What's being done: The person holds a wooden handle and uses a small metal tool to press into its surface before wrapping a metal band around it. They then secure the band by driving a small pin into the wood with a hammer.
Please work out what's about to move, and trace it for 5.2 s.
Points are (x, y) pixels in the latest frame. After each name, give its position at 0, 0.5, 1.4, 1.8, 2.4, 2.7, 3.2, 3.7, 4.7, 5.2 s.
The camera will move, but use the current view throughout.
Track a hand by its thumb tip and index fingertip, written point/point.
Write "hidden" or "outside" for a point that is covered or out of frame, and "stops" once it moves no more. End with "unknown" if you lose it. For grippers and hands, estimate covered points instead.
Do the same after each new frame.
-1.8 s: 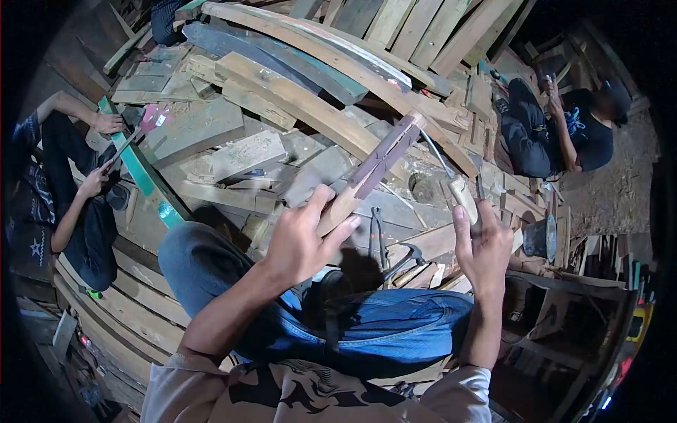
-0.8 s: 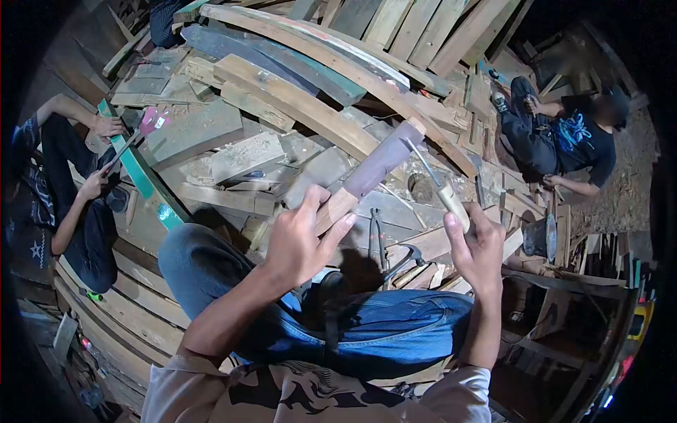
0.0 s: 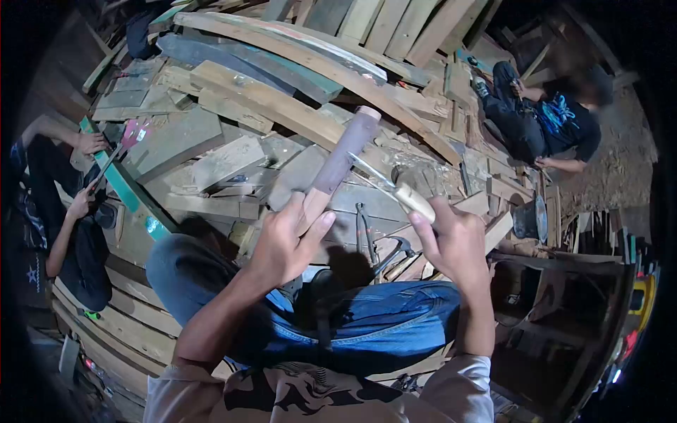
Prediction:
wooden handle wrapped in purple sandpaper: (325, 185) (347, 170) (320, 180) (316, 180) (317, 180) (314, 180) (309, 170) (314, 177) stops
screwdriver with pale wooden handle: (409, 197) (422, 189) (407, 199) (421, 184) (422, 177) (423, 179) (443, 172) (432, 179) (429, 180) (426, 179)
left hand: (331, 213)/(313, 206) (346, 204)/(339, 204) (326, 218)/(316, 205) (317, 218)/(303, 201) (306, 218)/(294, 216) (310, 214)/(299, 198) (301, 206)/(291, 181) (305, 214)/(297, 194) (307, 215)/(302, 187) (307, 220)/(299, 190)
right hand: (412, 212)/(433, 211) (426, 204)/(441, 203) (411, 212)/(428, 211) (419, 199)/(433, 200) (424, 191)/(439, 196) (423, 191)/(439, 196) (441, 185)/(454, 188) (431, 193)/(448, 196) stops

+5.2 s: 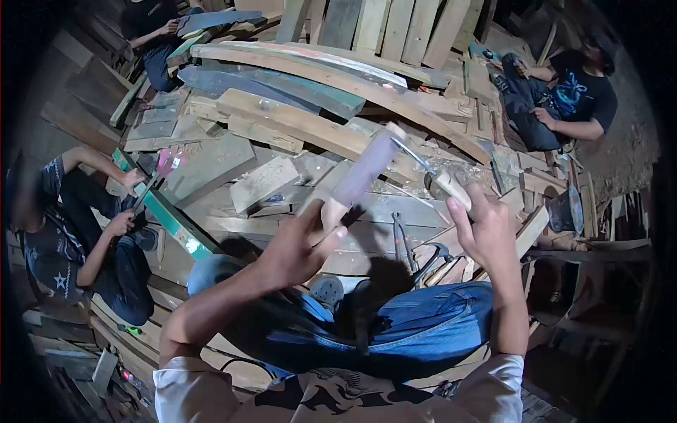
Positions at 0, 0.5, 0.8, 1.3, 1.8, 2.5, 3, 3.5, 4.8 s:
wooden handle wrapped in purple sandpaper: (343, 197) (346, 198) (342, 195) (344, 194) (345, 194) (354, 175) (359, 174) (379, 189) (347, 238)
screwdriver with pale wooden handle: (447, 184) (443, 186) (444, 186) (445, 187) (444, 186) (465, 172) (463, 176) (449, 172) (385, 235)
left hand: (339, 233)/(329, 206) (342, 236)/(330, 219) (332, 232)/(331, 209) (337, 231)/(336, 206) (341, 232)/(338, 204) (344, 216)/(338, 196) (346, 204)/(350, 204) (381, 211)/(373, 210) (326, 225)/(354, 264)
right hand: (448, 198)/(467, 197) (444, 201)/(462, 198) (444, 203)/(462, 199) (445, 202)/(463, 201) (446, 200)/(464, 202) (464, 190)/(472, 185) (450, 178)/(452, 136) (440, 168)/(439, 136) (380, 237)/(397, 246)

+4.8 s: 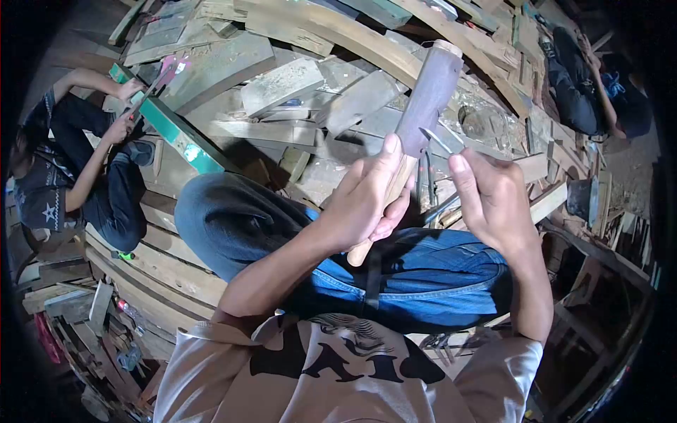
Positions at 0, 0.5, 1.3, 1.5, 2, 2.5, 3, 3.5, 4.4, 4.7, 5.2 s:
wooden handle wrapped in purple sandpaper: (409, 147) (410, 146) (418, 141) (419, 141) (419, 142) (418, 137) (383, 111) (416, 165) (438, 128) (439, 125) (435, 130)
screwdriver with pale wooden handle: (455, 154) (444, 153) (460, 132) (455, 131) (453, 135) (454, 133) (437, 171) (507, 168) (453, 162) (444, 164) (447, 156)
left hand: (386, 124)/(409, 184) (388, 121)/(413, 188) (395, 116)/(416, 179) (398, 117)/(415, 180) (402, 124)/(415, 180) (398, 117)/(418, 170) (375, 123)/(423, 123) (302, 99)/(424, 133) (415, 124)/(423, 161) (415, 124)/(424, 175) (436, 163)/(437, 147)
right hand: (452, 155)/(463, 172) (445, 157)/(460, 167) (458, 137)/(472, 148) (457, 137)/(470, 147) (454, 144)/(471, 154) (458, 138)/(470, 142) (421, 188)/(435, 160) (491, 180)/(485, 150) (454, 168)/(462, 161) (449, 169)/(458, 170) (453, 162)/(468, 169)

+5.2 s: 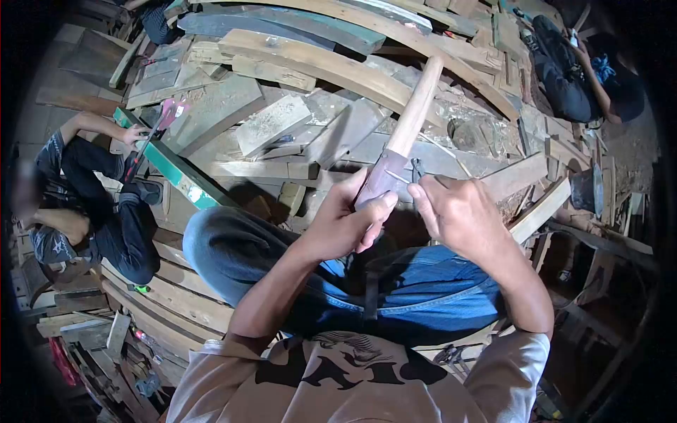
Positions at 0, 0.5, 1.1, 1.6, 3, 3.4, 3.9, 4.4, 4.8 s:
screwdriver with pale wooden handle: (409, 183) (411, 177) (408, 182) (415, 177) (459, 198) (459, 199) (462, 194) (459, 200) (456, 196)
right hand: (414, 189)/(434, 191) (414, 188)/(433, 189) (414, 187)/(427, 193) (419, 181)/(432, 190) (415, 182)/(434, 186) (407, 184)/(430, 187) (407, 179)/(431, 181) (418, 171)/(440, 176) (417, 176)/(440, 182)

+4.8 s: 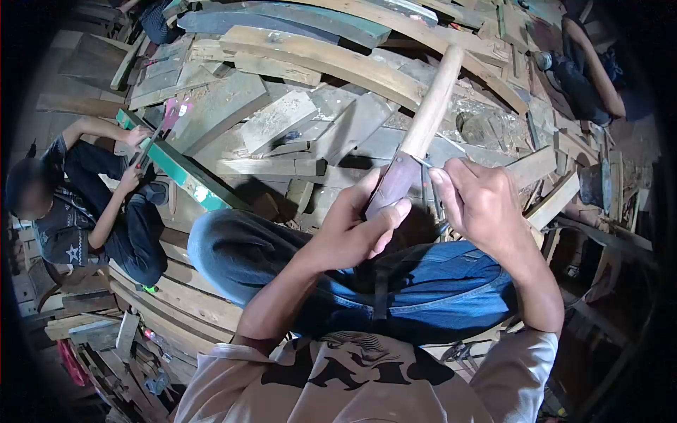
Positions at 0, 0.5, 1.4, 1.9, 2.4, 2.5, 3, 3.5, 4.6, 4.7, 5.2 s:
wooden handle wrapped in purple sandpaper: (406, 162) (393, 155) (396, 158) (397, 158) (396, 155) (395, 157) (400, 159) (402, 161) (413, 163) (411, 163) (402, 159)
left hand: (405, 203)/(409, 182) (400, 193)/(399, 165) (400, 199)/(403, 176) (401, 197)/(404, 172) (403, 196)/(400, 163) (401, 197)/(399, 161) (403, 198)/(403, 170) (409, 202)/(408, 176) (414, 205)/(412, 171) (413, 204)/(412, 171) (407, 196)/(405, 170)
right hand: (430, 176)/(453, 182) (416, 181)/(438, 184) (413, 185)/(435, 182) (412, 180)/(439, 183) (417, 171)/(439, 174) (414, 175)/(436, 179) (420, 176)/(444, 178) (423, 177)/(447, 183) (422, 172)/(443, 174) stops

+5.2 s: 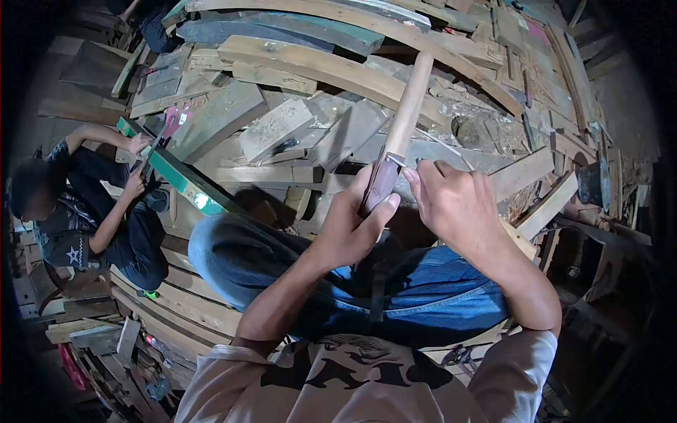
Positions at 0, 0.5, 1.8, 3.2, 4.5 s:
left hand: (395, 198)/(394, 174) (390, 190)/(390, 177) (388, 206)/(390, 176) (386, 200)/(387, 165) (380, 203)/(382, 164)
right hand: (409, 177)/(430, 178) (411, 172)/(433, 180) (399, 186)/(423, 185) (404, 195)/(414, 192) (405, 184)/(419, 180)

